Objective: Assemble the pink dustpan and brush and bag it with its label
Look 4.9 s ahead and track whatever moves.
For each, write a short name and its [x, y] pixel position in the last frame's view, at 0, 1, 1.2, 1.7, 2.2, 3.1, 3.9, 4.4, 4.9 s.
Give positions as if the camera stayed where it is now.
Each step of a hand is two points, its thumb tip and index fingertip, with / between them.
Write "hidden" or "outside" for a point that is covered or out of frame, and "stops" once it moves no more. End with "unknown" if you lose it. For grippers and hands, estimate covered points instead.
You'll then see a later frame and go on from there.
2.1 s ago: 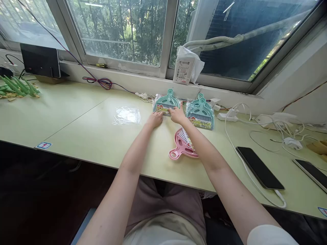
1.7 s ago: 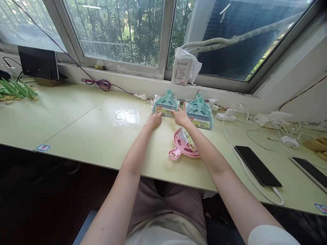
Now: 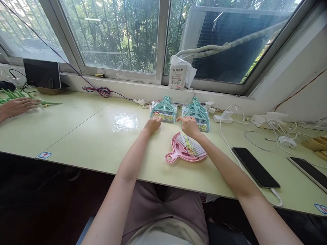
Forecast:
pink dustpan: [185, 151] [180, 156] [165, 155] [170, 148] [184, 131] [187, 146] [188, 145] [189, 145] [179, 137]
pink brush with white bristles: [184, 147] [179, 152] [168, 152] [172, 147] [185, 131] [190, 144] [193, 144] [195, 143] [221, 127]
colorful paper label: [190, 146] [195, 151] [206, 149] [228, 159] stops
left hand: [159, 122]/[161, 122] [174, 148]/[171, 143] [170, 140]/[173, 140] [179, 134]/[183, 134] [179, 124]/[178, 119] [189, 134]/[187, 130] [192, 134]/[190, 129] [193, 135]/[191, 129] [174, 125]/[174, 127]
right hand: [184, 124]/[177, 121] [187, 142]/[188, 141] [198, 141]/[196, 137] [185, 137]/[181, 139] [201, 125]/[196, 125] [189, 136]/[191, 137] [191, 135]/[195, 136] [192, 135]/[196, 135] [221, 119]/[216, 125]

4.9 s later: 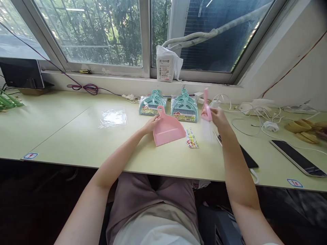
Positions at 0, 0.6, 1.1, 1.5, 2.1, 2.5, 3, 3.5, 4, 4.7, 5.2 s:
pink dustpan: [168, 129] [167, 134] [167, 134] [166, 133] [173, 137] [175, 139] [176, 138] [174, 135] [167, 124] stops
pink brush with white bristles: [206, 117] [193, 138] [194, 137] [181, 137] [176, 136] [176, 138] [177, 137] [174, 135] [167, 123] stops
colorful paper label: [192, 139] [192, 139] [192, 139] [192, 139] [192, 139] [192, 139] [192, 139] [192, 139] [194, 143] [174, 130] [175, 129]
left hand: [161, 118]/[162, 120] [158, 120]/[156, 126] [160, 124]/[158, 126] [163, 121]/[160, 124] [173, 127]/[170, 124] [174, 128]/[176, 125] [174, 127]/[176, 127] [172, 131]/[172, 127] [164, 125]/[163, 119] [166, 123]/[165, 119] [167, 129]/[167, 118]
right hand: [203, 108]/[200, 115] [190, 129]/[193, 130] [192, 128]/[195, 129] [179, 126]/[181, 128] [176, 122]/[178, 119] [175, 126]/[174, 123] [175, 125]/[177, 124] [184, 123]/[181, 125] [191, 136]/[191, 132] [176, 128]/[180, 127] [179, 123]/[181, 124]

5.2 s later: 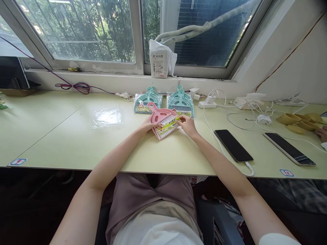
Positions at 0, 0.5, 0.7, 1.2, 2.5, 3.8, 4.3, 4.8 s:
pink dustpan: [163, 121] [161, 115] [163, 117] [170, 114] [171, 112] [170, 114] [169, 119] [165, 119]
pink brush with white bristles: [163, 119] [161, 113] [163, 115] [170, 112] [171, 110] [170, 113] [168, 117] [165, 118]
colorful paper label: [169, 127] [167, 119] [169, 121] [173, 119] [175, 117] [174, 117] [174, 121] [170, 121]
clear plastic bag: [107, 118] [107, 118] [107, 118] [107, 118] [127, 98] [131, 110] [132, 109] [137, 108]
left hand: [162, 126]/[163, 116] [162, 121]/[157, 110] [163, 122]/[158, 111] [132, 109]/[124, 102] [134, 109]/[140, 106] [143, 116]/[147, 116] [135, 113]/[140, 109] [141, 114]/[147, 106]
right hand: [175, 120]/[177, 121] [174, 118]/[174, 118] [170, 120]/[169, 119] [176, 118]/[177, 117] [179, 117]/[180, 115] [178, 117]/[178, 114] [175, 119]/[175, 117] [173, 120]/[173, 117]

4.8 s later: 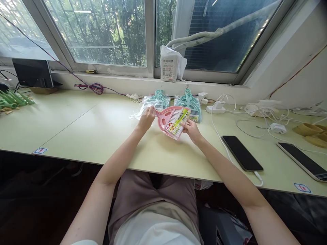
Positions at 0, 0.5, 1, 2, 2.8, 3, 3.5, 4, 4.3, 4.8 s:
pink dustpan: [172, 121] [174, 119] [174, 120] [178, 112] [179, 112] [181, 111] [177, 111] [180, 109] [181, 110] [185, 110]
pink brush with white bristles: [172, 120] [174, 118] [173, 118] [177, 111] [179, 111] [181, 110] [176, 109] [180, 109] [180, 109] [185, 109]
colorful paper label: [178, 122] [180, 121] [179, 121] [183, 117] [186, 117] [186, 116] [182, 117] [185, 117] [186, 117] [189, 117]
clear plastic bag: [146, 109] [151, 111] [156, 111] [172, 102] [177, 106] [179, 105] [177, 104] [180, 101] [181, 101] [186, 104]
left hand: [149, 115]/[156, 107] [157, 116]/[162, 110] [163, 117]/[169, 111] [170, 115]/[170, 109] [176, 123]/[179, 120] [178, 124]/[179, 119] [174, 122]/[173, 117] [177, 123]/[174, 119] [177, 124]/[176, 119] [184, 138]/[185, 122]
right hand: [180, 122]/[180, 120] [181, 121]/[182, 119] [180, 122]/[180, 119] [185, 119]/[185, 117] [186, 119]/[187, 118] [187, 119]/[187, 118] [187, 118]/[187, 118] [190, 115]/[194, 110] [189, 115]/[190, 112] [192, 115]/[194, 113]

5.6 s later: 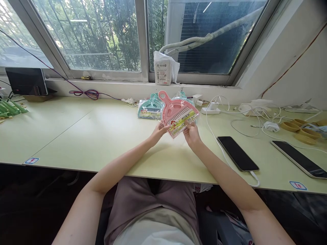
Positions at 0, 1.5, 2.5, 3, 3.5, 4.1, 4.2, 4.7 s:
pink dustpan: [178, 115] [172, 115] [168, 119] stops
pink brush with white bristles: [178, 114] [173, 114] [168, 117] stops
colorful paper label: [182, 122] [176, 121] [170, 124] stops
clear plastic bag: [178, 112] [173, 114] [168, 119] stops
left hand: [172, 127]/[173, 119] [169, 127]/[168, 124] [160, 127]/[163, 128] [162, 129]/[164, 129] stops
right hand: [184, 120]/[186, 115] [185, 116]/[183, 118] [184, 121]/[184, 120] [185, 119]/[183, 119] [186, 118]/[181, 120] [185, 118]/[181, 117] [185, 117]/[183, 113] [181, 121]/[181, 121]

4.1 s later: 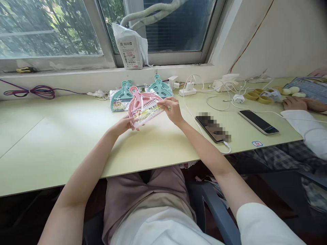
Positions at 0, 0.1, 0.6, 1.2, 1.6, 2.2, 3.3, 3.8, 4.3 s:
pink dustpan: [144, 109] [144, 107] [144, 109] [149, 100] [149, 101] [144, 101] [144, 104] stops
pink brush with white bristles: [144, 107] [144, 106] [144, 108] [149, 99] [149, 100] [144, 100] [143, 103] stops
colorful paper label: [147, 114] [147, 113] [147, 114] [151, 107] [150, 108] [146, 109] [147, 112] [146, 113] [144, 114]
clear plastic bag: [145, 109] [144, 108] [145, 110] [149, 102] [149, 103] [144, 103] [144, 105] stops
left hand: [138, 119]/[141, 120] [137, 119]/[140, 119] [139, 121]/[141, 119] [137, 111]/[139, 105] [141, 114]/[145, 113] [133, 109]/[132, 102] [142, 116]/[133, 107] [139, 113]/[133, 107] [135, 112]/[132, 107]
right hand: [160, 104]/[156, 104] [160, 104]/[158, 100] [158, 108]/[158, 109] [164, 107]/[163, 106] [164, 108]/[162, 107] [158, 109]/[158, 108] [156, 108]/[157, 108] [154, 109]/[156, 108] [155, 109]/[155, 111]

